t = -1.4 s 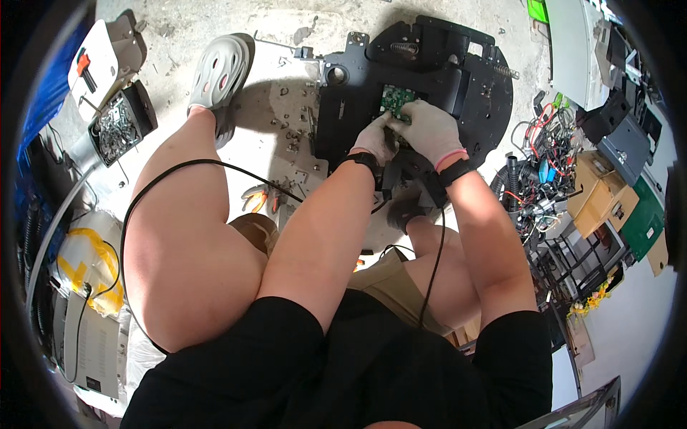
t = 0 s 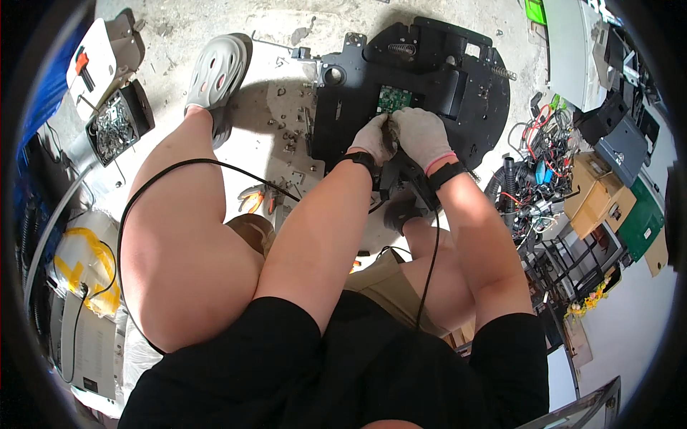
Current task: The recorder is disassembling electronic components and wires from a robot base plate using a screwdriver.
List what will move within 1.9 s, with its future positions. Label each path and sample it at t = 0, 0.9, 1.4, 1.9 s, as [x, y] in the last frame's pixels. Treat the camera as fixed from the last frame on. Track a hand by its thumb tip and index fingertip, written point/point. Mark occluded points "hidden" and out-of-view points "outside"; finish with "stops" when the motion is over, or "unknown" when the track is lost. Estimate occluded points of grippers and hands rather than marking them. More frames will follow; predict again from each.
small black wire with connector: [392, 121] [390, 121] [394, 123] [405, 125]
right hand: [390, 123]/[401, 121] [399, 123]/[403, 124] [395, 124]/[404, 122] [412, 122]/[418, 122]

